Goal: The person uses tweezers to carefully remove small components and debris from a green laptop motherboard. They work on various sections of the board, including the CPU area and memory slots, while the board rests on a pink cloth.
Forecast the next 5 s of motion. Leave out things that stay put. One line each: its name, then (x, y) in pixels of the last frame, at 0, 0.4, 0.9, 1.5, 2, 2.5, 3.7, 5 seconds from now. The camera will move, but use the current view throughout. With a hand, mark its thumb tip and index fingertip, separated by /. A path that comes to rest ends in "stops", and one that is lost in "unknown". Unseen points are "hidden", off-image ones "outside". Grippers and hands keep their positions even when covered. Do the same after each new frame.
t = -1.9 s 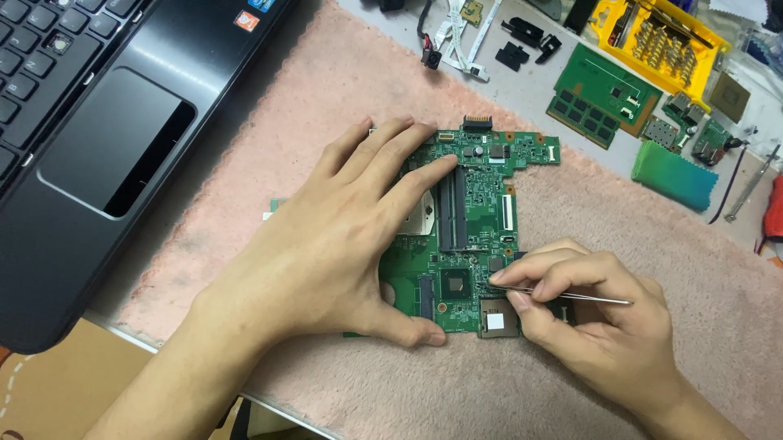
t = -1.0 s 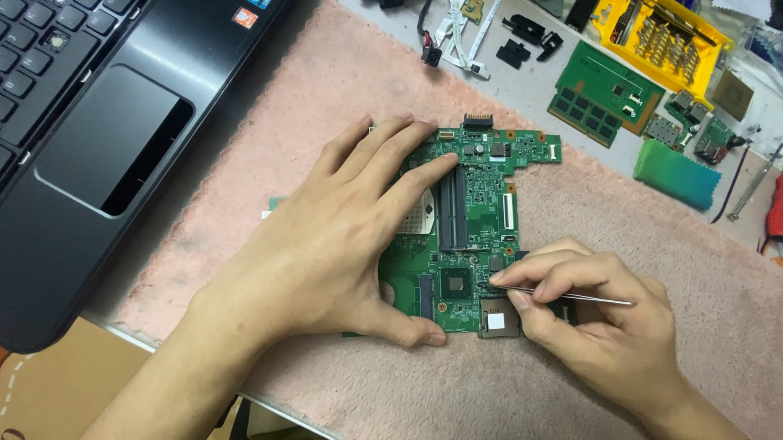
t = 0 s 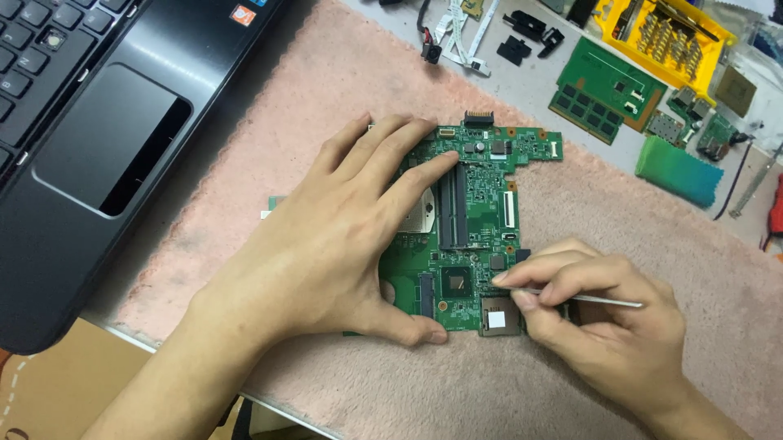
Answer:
metal tweezers: (571, 297) (603, 326) (562, 321) stops
left hand: (441, 352)/(453, 152) (478, 344)/(434, 152) (492, 337)/(423, 161) (490, 336)/(425, 167) (492, 339)/(427, 165) (492, 338)/(425, 170) stops
right hand: (520, 292)/(546, 294) (539, 305)/(565, 311) (521, 289)/(535, 305) (521, 292)/(537, 302) (529, 293)/(543, 303) (525, 294)/(539, 302) stops

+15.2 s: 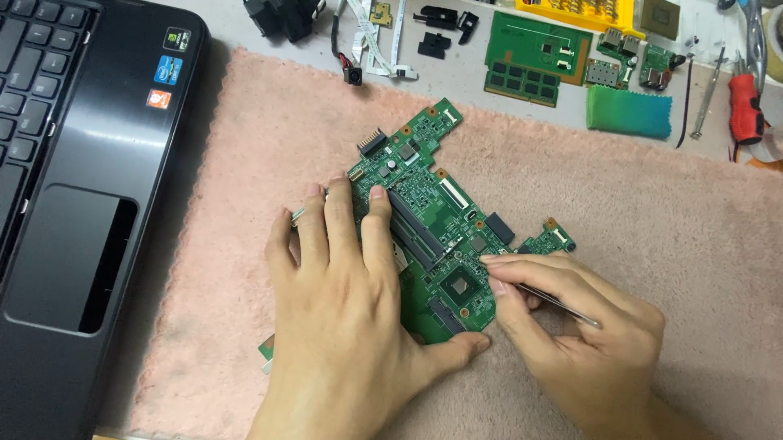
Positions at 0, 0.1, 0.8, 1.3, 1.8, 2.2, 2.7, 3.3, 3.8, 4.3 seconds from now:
metal tweezers: (547, 298) (546, 297) (549, 299) (547, 302) (548, 300) (557, 298) (553, 300) (553, 301) (571, 294) (578, 294)
right hand: (499, 270)/(493, 274) (500, 270)/(491, 272) (501, 270)/(493, 271) (501, 269)/(491, 273) (502, 270)/(492, 273) (507, 272)/(497, 274) (506, 271)/(493, 275) (506, 271)/(494, 277) (515, 277)/(519, 281) (529, 277)/(515, 270)

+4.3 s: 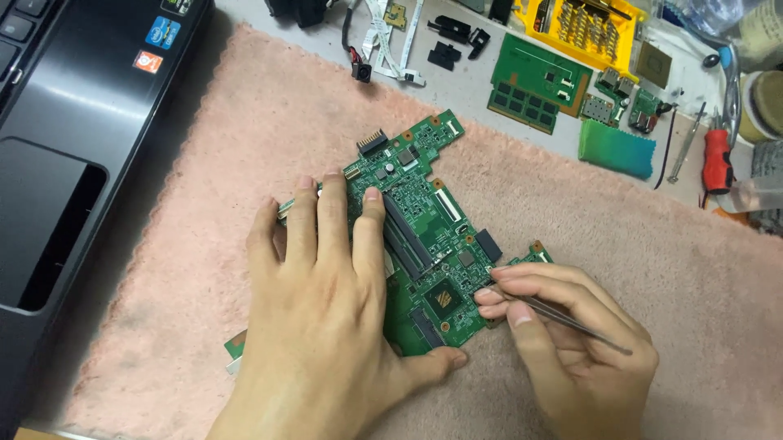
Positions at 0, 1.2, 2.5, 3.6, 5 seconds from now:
metal tweezers: (562, 319) (529, 322) (531, 323) stops
right hand: (515, 298)/(502, 289) (495, 300)/(492, 308) (499, 301)/(496, 314) (495, 304)/(488, 320) (496, 302)/(487, 322)

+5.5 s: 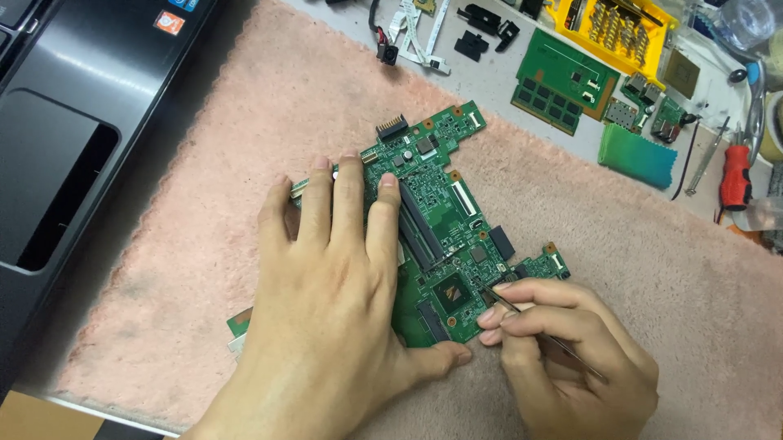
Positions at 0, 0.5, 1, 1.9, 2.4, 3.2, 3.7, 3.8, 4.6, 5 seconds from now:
metal tweezers: (547, 334) (543, 332) (587, 293) (560, 253) (566, 250) (566, 247) (566, 242) (564, 243) (598, 264) (568, 326)
right hand: (509, 310)/(500, 328) (506, 305)/(498, 323) (551, 290)/(582, 287) (531, 266)/(566, 254) (530, 267)/(562, 252) (534, 263)/(561, 250) (538, 261)/(566, 247) (536, 261)/(564, 247) (562, 278)/(591, 270) (526, 300)/(534, 317)

